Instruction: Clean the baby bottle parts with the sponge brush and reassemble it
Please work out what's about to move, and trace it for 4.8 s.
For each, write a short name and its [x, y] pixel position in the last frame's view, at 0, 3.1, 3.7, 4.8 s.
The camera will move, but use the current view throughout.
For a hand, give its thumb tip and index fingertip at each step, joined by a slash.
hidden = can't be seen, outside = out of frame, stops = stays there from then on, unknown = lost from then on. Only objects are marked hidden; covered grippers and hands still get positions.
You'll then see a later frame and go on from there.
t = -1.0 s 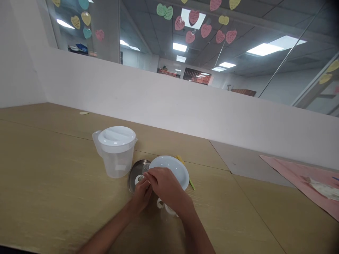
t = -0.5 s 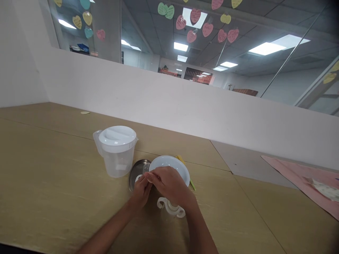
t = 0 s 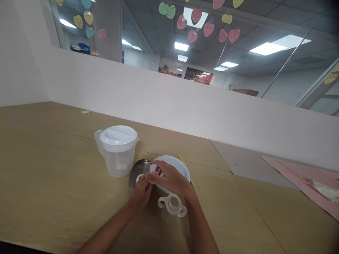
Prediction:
clear silicone bottle nipple: [148, 176] hidden [151, 168] hidden
small thin wire cleaning brush: hidden [177, 173] [178, 168] [165, 174]
right hand: [148, 174]/[149, 164] [182, 176]/[176, 175] [189, 164]/[188, 164] [171, 175]/[169, 180]

